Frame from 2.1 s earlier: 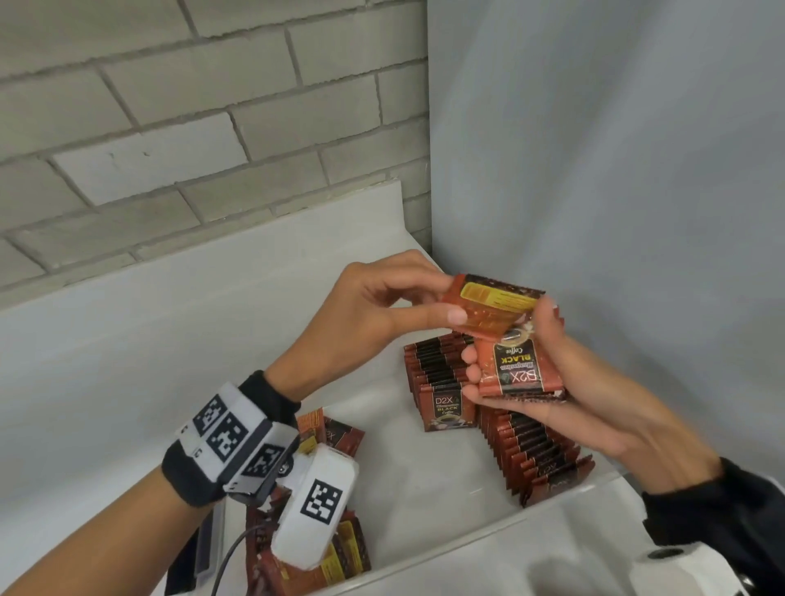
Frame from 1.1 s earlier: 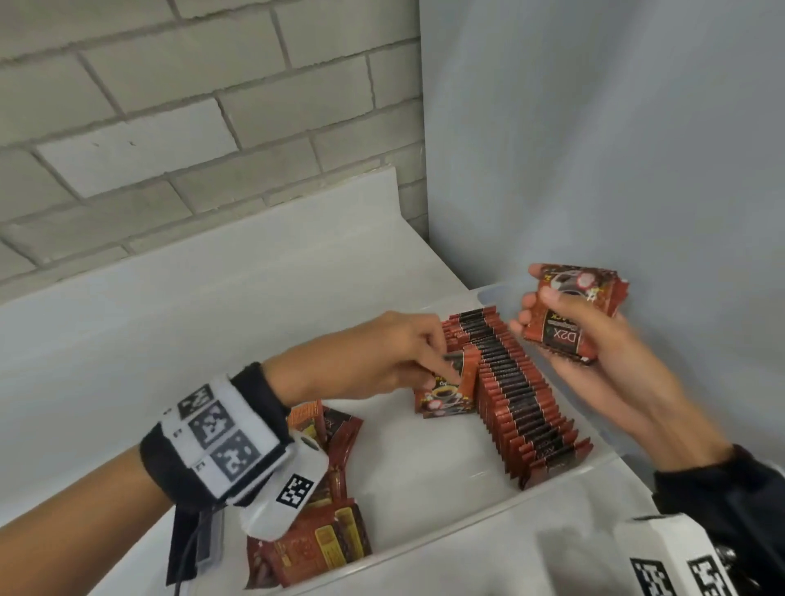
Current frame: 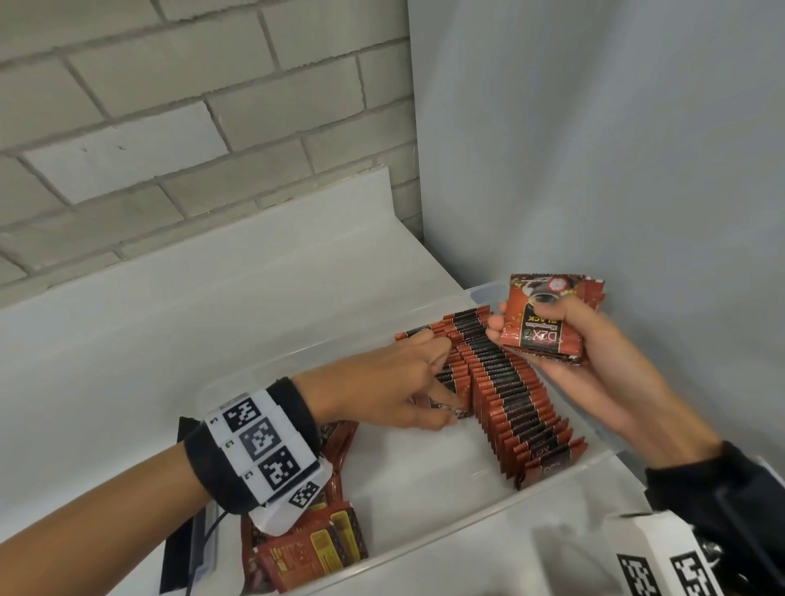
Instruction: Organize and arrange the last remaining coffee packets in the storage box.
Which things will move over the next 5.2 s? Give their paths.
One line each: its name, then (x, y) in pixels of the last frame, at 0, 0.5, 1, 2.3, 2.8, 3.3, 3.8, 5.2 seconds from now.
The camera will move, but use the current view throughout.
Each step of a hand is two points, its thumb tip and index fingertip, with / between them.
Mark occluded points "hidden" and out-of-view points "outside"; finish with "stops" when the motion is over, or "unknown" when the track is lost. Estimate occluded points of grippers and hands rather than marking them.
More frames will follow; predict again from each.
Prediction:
small stack of red coffee packets: (548, 316) (540, 331) (543, 339) (557, 323) (550, 327) (546, 334) (532, 364) (549, 333)
red coffee packet: hidden (499, 323) (478, 339) (446, 402) (446, 404) (442, 405) (442, 405) hidden
red coffee packet: hidden hidden hidden hidden hidden (517, 322) (509, 315) (451, 388)
left hand: (459, 416)/(475, 404) (482, 330)/(467, 300) (472, 313)/(492, 291) (446, 406)/(474, 406) (440, 405)/(473, 415) (476, 353)/(471, 333) (484, 317)/(493, 296) (444, 377)/(465, 382)
right hand: (537, 306)/(513, 290) (500, 328)/(477, 305) (511, 324)/(474, 314) (537, 295)/(510, 276) (546, 307)/(504, 286) (512, 321)/(488, 305) (574, 253)/(459, 307) (539, 308)/(499, 286)

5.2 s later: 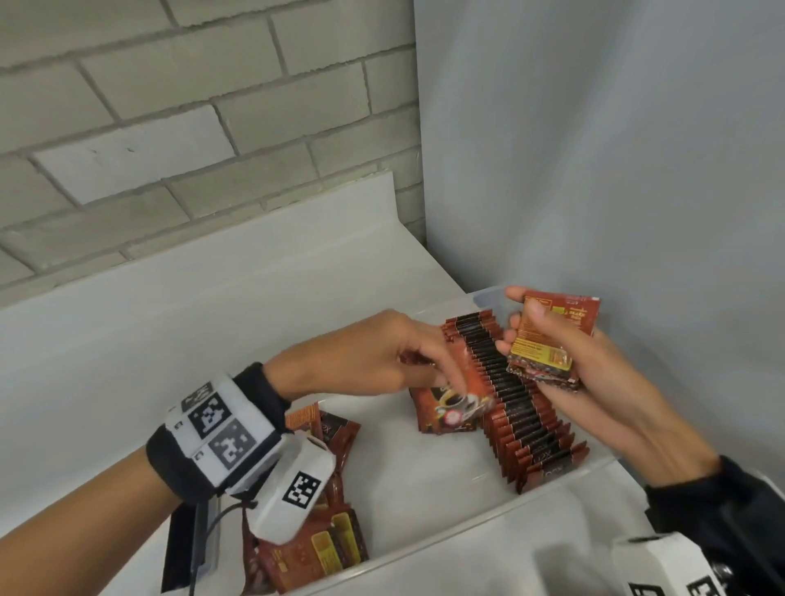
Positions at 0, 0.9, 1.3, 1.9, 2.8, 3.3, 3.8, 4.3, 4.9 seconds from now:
small stack of red coffee packets: (552, 337) (550, 338) (544, 341) (544, 352) (536, 373) (535, 356) (550, 337) (550, 340) (524, 347)
red coffee packet: (454, 391) (456, 411) (456, 412) (447, 413) (447, 413) (447, 413) hidden hidden hidden
red coffee packet: hidden hidden hidden (513, 343) (472, 371) (469, 347) (448, 399) (452, 423) (451, 425)
left hand: (446, 380)/(467, 385) (457, 425)/(480, 419) (454, 423)/(484, 425) (492, 352)/(484, 330) (457, 350)/(468, 346) (460, 326)/(465, 297) (451, 407)/(472, 389) (460, 426)/(481, 419) (481, 365)/(468, 372)
right hand: (543, 312)/(503, 290) (543, 304)/(503, 294) (542, 314)/(499, 302) (503, 336)/(482, 322) (502, 369)/(462, 349) (492, 362)/(473, 340) (531, 308)/(502, 304) (537, 303)/(501, 307) (518, 326)/(488, 317)

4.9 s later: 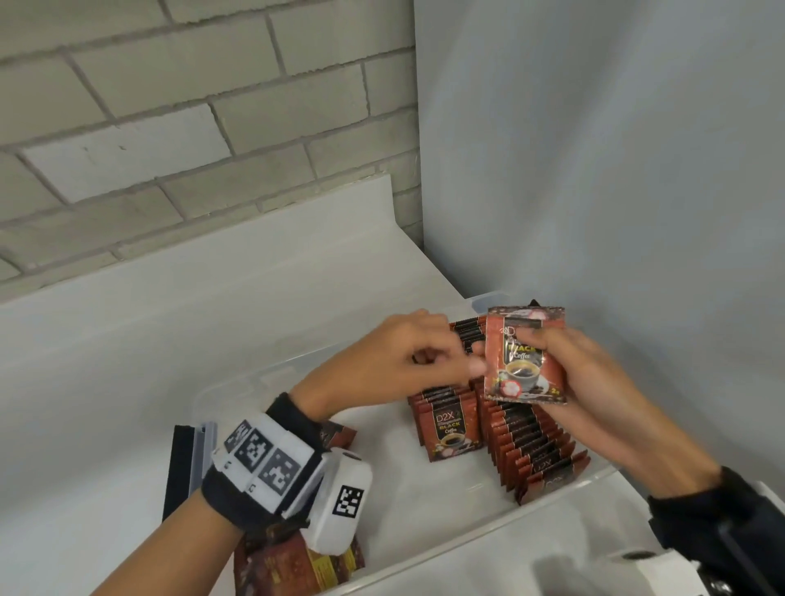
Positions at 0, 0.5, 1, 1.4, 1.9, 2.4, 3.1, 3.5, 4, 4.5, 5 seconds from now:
small stack of red coffee packets: (525, 354) (476, 348) (426, 307) (402, 280) (422, 285) (437, 303) (448, 448) (445, 424) (446, 445) (442, 433) (441, 434)
red coffee packet: hidden hidden (458, 318) (447, 401) (446, 441) (444, 451) hidden hidden hidden hidden hidden
left hand: (482, 372)/(467, 378) (479, 377)/(489, 327) (458, 357)/(461, 325) (413, 282)/(404, 274) (423, 300)/(419, 285) (430, 316)/(433, 310) (401, 264)/(432, 300) (409, 277)/(428, 307) (414, 294)/(428, 316) (402, 432)/(441, 407) (399, 422)/(415, 389)
right hand: (519, 333)/(488, 323) (487, 335)/(496, 317) (475, 306)/(479, 292) (467, 393)/(467, 382) (445, 421)/(450, 403) (450, 422)/(466, 395) (461, 475)/(470, 464) (484, 462)/(466, 428) (431, 493)/(473, 512) (419, 455)/(445, 480) (445, 448)/(478, 483)

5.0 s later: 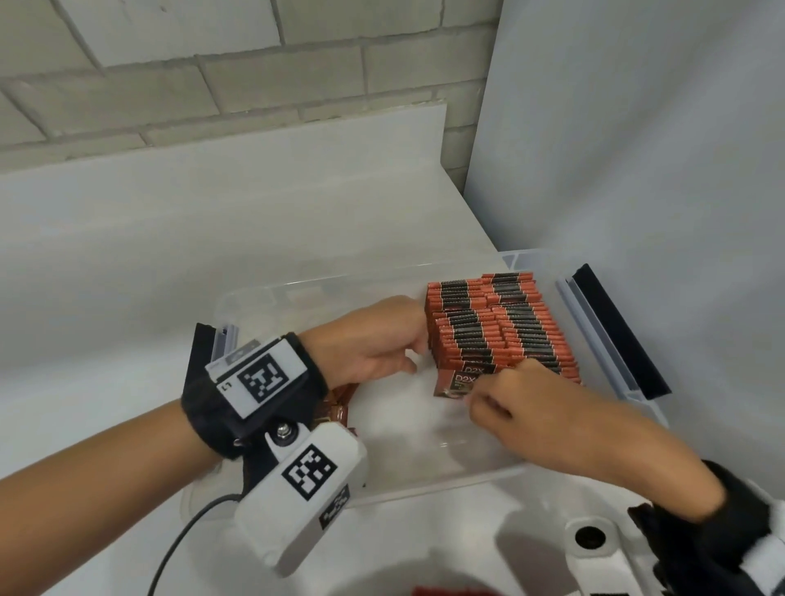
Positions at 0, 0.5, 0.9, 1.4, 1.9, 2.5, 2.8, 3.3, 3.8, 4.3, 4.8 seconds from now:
thick bunch of red-orange coffee packets: (336, 410) (336, 410) (336, 410) (336, 410) (336, 410) (336, 410) (336, 410) (336, 410) (284, 463) (291, 448) (466, 284)
left hand: (420, 359)/(445, 330) (418, 367)/(469, 355) (424, 394)/(476, 379) (430, 390)/(488, 358) (409, 344)/(432, 333) (454, 421)/(501, 404) (452, 416)/(494, 393) (332, 385)/(344, 373) (292, 473)/(309, 430) (298, 379)/(306, 391) (479, 255)/(503, 268)
right hand: (464, 393)/(490, 431) (464, 393)/(475, 416) (474, 385)/(486, 405) (511, 372)/(485, 295) (569, 358)/(541, 346) (564, 411)/(568, 425) (538, 397)/(521, 400) (379, 449)/(360, 407) (304, 490)/(308, 422) (322, 415)/(324, 411) (485, 279)/(468, 273)

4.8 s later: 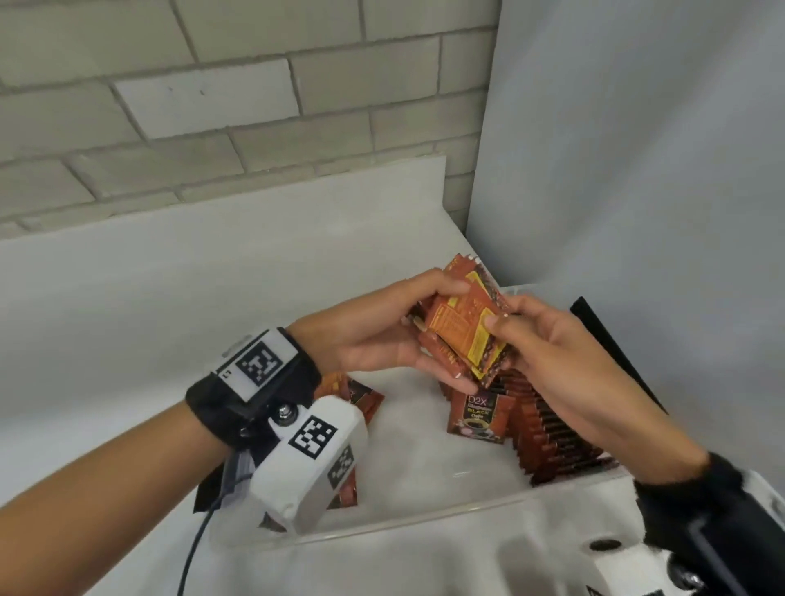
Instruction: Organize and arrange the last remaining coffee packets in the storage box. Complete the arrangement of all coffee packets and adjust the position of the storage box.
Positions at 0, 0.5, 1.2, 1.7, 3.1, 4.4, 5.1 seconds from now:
thick bunch of red-orange coffee packets: (464, 320) (480, 305) (475, 295) (462, 314) (488, 279) (508, 278) (505, 331)
left hand: (477, 293)/(500, 303) (482, 303)/(495, 285) (458, 288)/(471, 275) (471, 334)/(476, 312) (421, 246)/(445, 233) (519, 331)/(524, 274) (529, 324)/(542, 306)
right hand: (484, 314)/(469, 309) (502, 310)/(519, 279) (512, 312)/(523, 291) (515, 325)/(483, 308) (527, 301)/(516, 282) (511, 312)/(509, 277) (457, 361)/(480, 279)

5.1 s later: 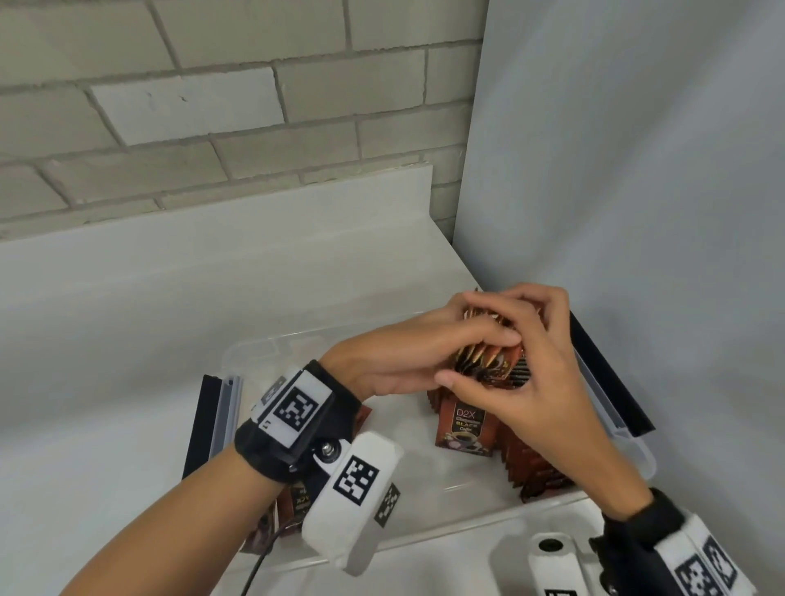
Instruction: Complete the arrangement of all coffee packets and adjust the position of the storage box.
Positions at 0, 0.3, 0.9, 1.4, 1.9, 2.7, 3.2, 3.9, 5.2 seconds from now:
thick bunch of red-orange coffee packets: (493, 347) (491, 346) (482, 348) (464, 319) (458, 333) (433, 304) (417, 283) (422, 287) (433, 307)
red coffee packet: hidden hidden hidden hidden (495, 331) (494, 300) (464, 442) (468, 447) (474, 438)
left hand: (517, 338)/(529, 319) (520, 366)/(514, 302) (523, 342)/(532, 353) (483, 318)/(506, 284) (482, 290)/(508, 290) (476, 301)/(482, 254) (438, 252)/(442, 240) (444, 258)/(449, 246) (459, 258)/(489, 272)
right hand: (444, 376)/(467, 293) (434, 394)/(491, 265) (442, 388)/(466, 292) (492, 332)/(490, 293) (497, 329)/(514, 306) (521, 326)/(503, 316) (473, 435)/(470, 431) (492, 445)/(437, 399) (499, 333)/(490, 314)

